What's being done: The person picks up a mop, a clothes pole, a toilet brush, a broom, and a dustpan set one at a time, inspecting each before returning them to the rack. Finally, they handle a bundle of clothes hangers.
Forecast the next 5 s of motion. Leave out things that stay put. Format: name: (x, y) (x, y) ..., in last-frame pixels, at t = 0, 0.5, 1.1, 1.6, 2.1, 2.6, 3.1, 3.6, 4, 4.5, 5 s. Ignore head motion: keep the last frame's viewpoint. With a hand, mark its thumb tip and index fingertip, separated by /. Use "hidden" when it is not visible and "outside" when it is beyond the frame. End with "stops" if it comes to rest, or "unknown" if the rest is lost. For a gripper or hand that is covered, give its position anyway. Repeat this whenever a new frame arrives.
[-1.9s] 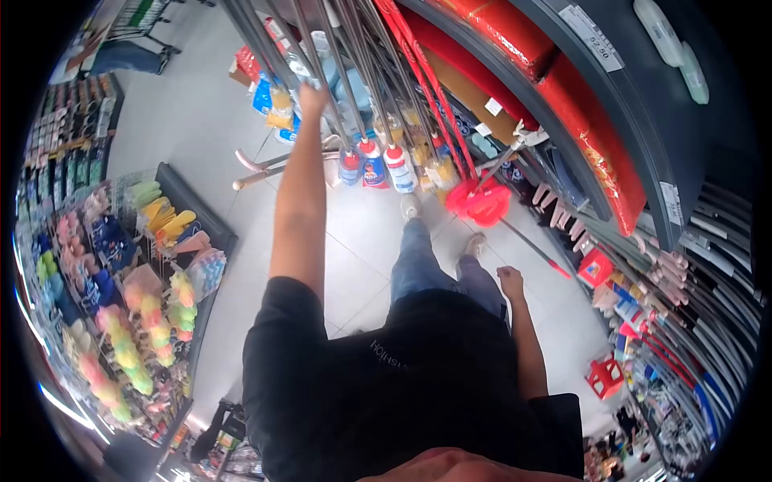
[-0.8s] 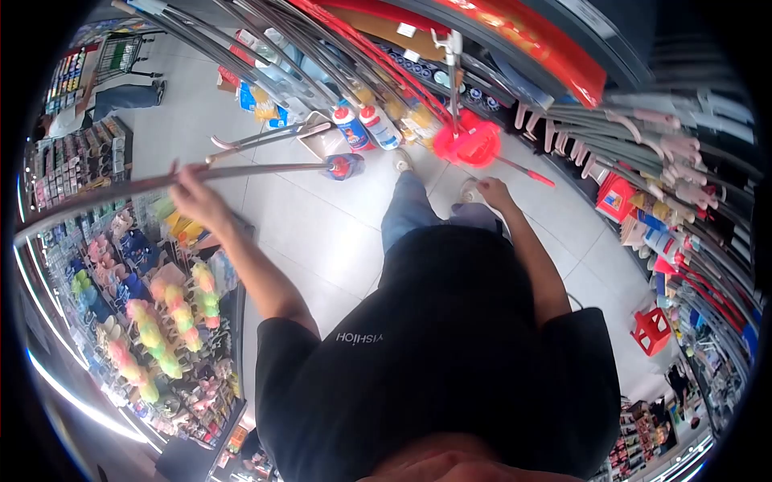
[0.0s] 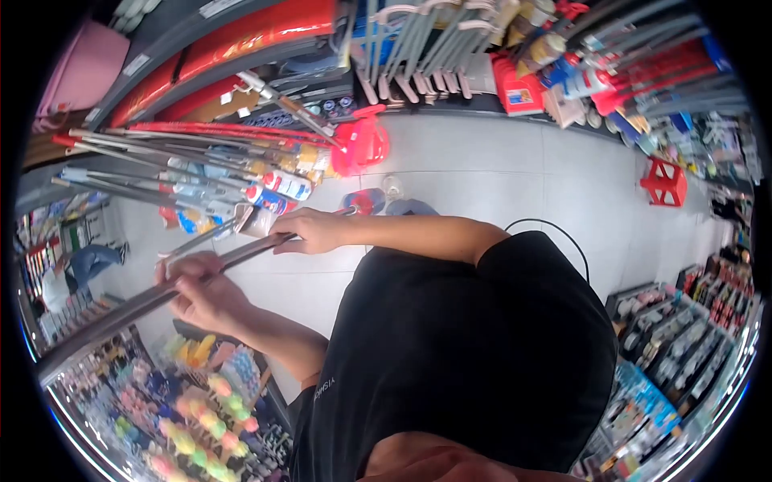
steel-handled mop with blue wrapped head: (259, 247) (501, 207) (554, 243) (613, 233) (630, 217) (639, 177) (679, 146) (632, 89) (636, 61) (646, 53) (646, 34)
left hand: (180, 286)/(164, 258) (447, 270)/(442, 234) (369, 214)/(369, 209) (517, 180)/(501, 178) (546, 163)/(535, 159) (523, 110)/(512, 112) (528, 140)/(524, 136) (698, 113)/(694, 93) (704, 94)/(694, 96) (707, 102)/(707, 91) (694, 119)/(693, 114)
right hand: (282, 256)/(276, 240) (510, 250)/(494, 257) (695, 299)/(681, 295) (678, 270)/(674, 266) (691, 259)/(687, 252) (731, 235)/(721, 228) (726, 161)/(714, 162) (655, 102)/(653, 117) (650, 103)/(648, 109) (683, 83)/(671, 87) (685, 69)/(671, 73)

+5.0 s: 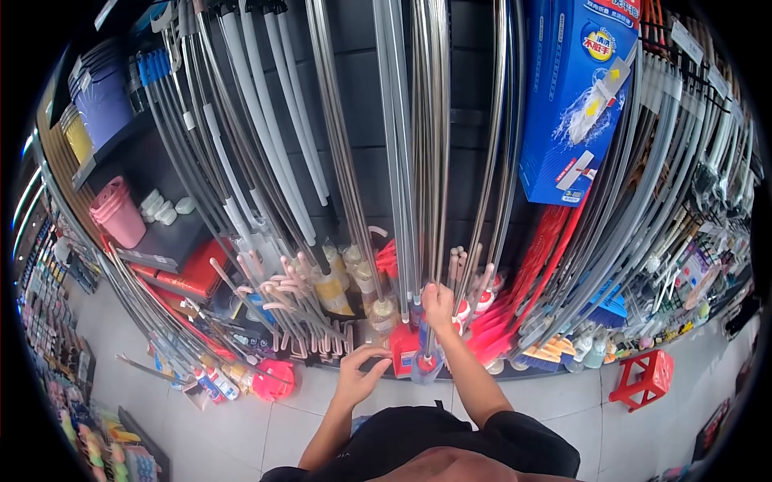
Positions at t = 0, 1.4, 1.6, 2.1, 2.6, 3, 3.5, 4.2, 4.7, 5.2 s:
steel-handled mop with blue wrapped head: (434, 259) (427, 266) (426, 276) (424, 268) (425, 275) stops
left hand: (388, 362)/(388, 354) (371, 380)/(370, 373) (365, 383)/(363, 374) (356, 383)/(356, 375) (318, 409)/(314, 407) outside outside (220, 471)/(222, 472) (170, 371)/(171, 372) (166, 384)/(169, 384)
right hand: (431, 284)/(427, 301) (425, 232)/(421, 252) (421, 222)/(419, 242) (415, 229)/(423, 233) (416, 334)/(419, 333) (418, 432)/(424, 432) (294, 421)/(302, 421) (238, 382)/(243, 383) (207, 368)/(212, 371) (209, 325)/(218, 328)

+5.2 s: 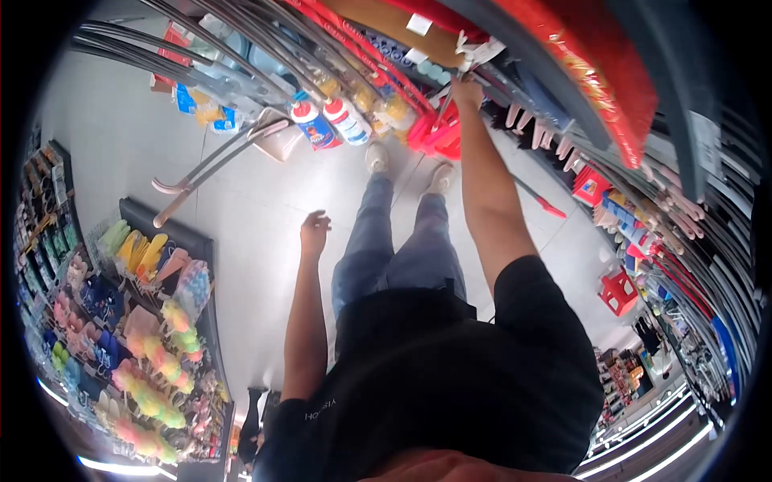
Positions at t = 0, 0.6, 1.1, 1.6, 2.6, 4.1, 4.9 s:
steel clothes pole with white fork and grip: (456, 89) (452, 98) (491, 163) (466, 196) (559, 310) (603, 302) (601, 326)
left hand: (326, 219)/(324, 212) (320, 251)/(322, 246) (351, 216)/(350, 207) (480, 245)/(483, 234) (579, 367)/(585, 361) (620, 358)/(623, 354) (637, 356)/(640, 341)
right hand: (450, 75)/(464, 84) (438, 99)/(438, 98) (477, 166)/(479, 164) (519, 297)/(534, 278) (532, 358)/(535, 354) (556, 338)/(556, 334) (571, 361)/(572, 357)

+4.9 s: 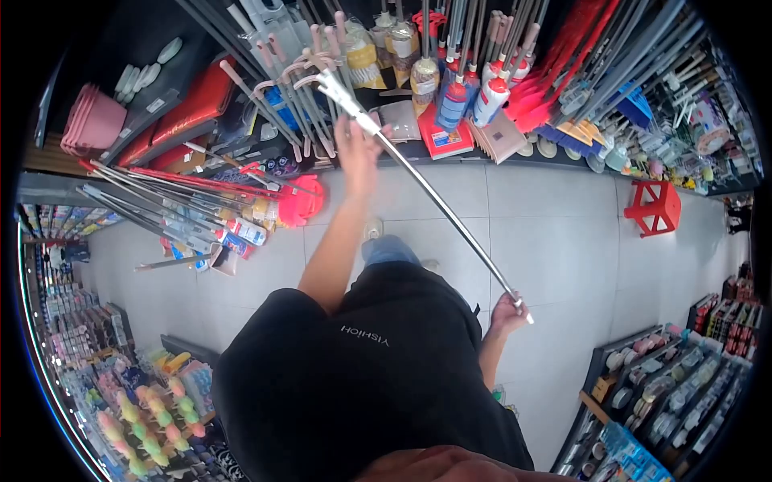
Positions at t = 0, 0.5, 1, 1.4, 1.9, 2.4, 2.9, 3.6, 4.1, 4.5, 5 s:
steel clothes pole with white fork and grip: (432, 195) (484, 213) (529, 264) (504, 248) (594, 220) (644, 212) (640, 182) (687, 176) (696, 117) (698, 90) (702, 56)
bunch of gray-handled brooms with orange heads: (621, 70) (621, 70) (621, 70) (621, 70) (621, 70) (621, 70) (621, 70) (621, 70) (621, 70) (621, 70) (651, 23)
left hand: (352, 125)/(347, 115) (356, 113)/(374, 105) (373, 140)/(386, 144) (396, 201)/(402, 208) (490, 160)/(494, 166) (569, 113)/(576, 118) (646, 110)/(648, 109) (589, 187)/(596, 191) (585, 163)/(583, 168) (591, 129)/(588, 132) (660, 48)/(650, 27)
right hand: (523, 303)/(521, 297) (595, 337)/(598, 322) (622, 343)/(620, 323) (618, 278)/(622, 270) (689, 233)/(689, 228) (688, 289)/(684, 288) (643, 251)/(638, 250) (740, 180)/(737, 164) (728, 112)/(720, 97) unknown

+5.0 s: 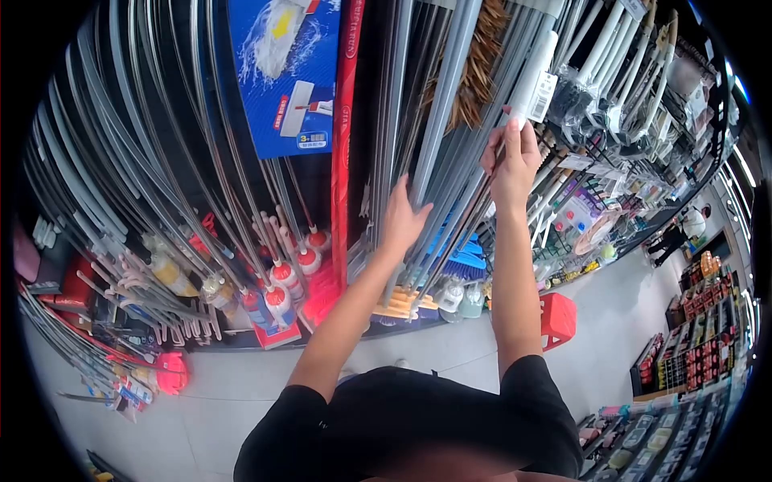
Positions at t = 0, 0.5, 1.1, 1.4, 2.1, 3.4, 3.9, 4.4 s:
steel clothes pole with white fork and grip: (482, 190) (513, 230) (528, 234) (545, 238) (552, 251) (534, 244) (535, 236) (476, 185)
bunch of gray-handled brooms with orange heads: (428, 157) (398, 199) (397, 201) (384, 186) (392, 198) (392, 191) (348, 257) (299, 258)
left hand: (427, 204)/(406, 177) (425, 193)/(422, 180) (437, 195)/(431, 188) (431, 189)/(427, 186) (442, 202)/(433, 194) (455, 228)/(447, 214) (413, 271)/(406, 258) (374, 297)/(367, 286)
right hand: (518, 121)/(502, 112) (565, 163)/(552, 147) (572, 179)/(561, 165) (587, 193)/(573, 178) (596, 215)/(583, 199) (571, 201)/(556, 189) (576, 197)/(558, 180) (505, 123)/(490, 110)

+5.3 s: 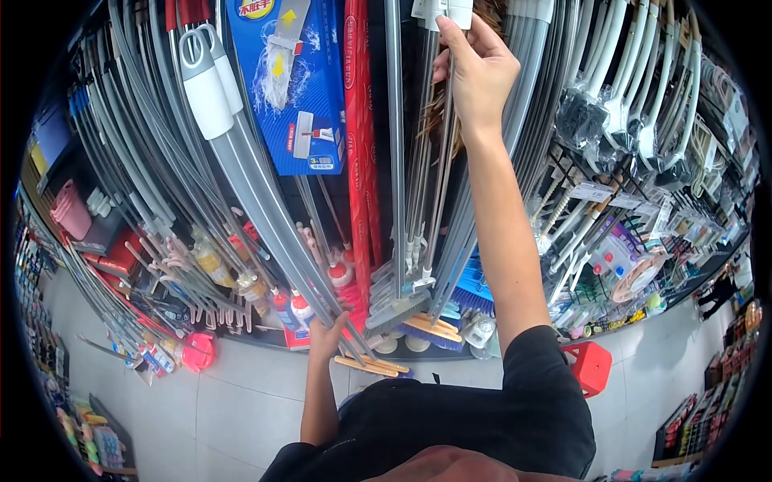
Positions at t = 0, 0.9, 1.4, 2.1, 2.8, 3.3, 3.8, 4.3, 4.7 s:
steel clothes pole with white fork and grip: (445, 139) (439, 163) (443, 150) stops
bunch of gray-handled brooms with orange heads: (296, 265) (303, 264) (364, 250) (490, 221) (518, 205) (517, 201) (516, 193) stops

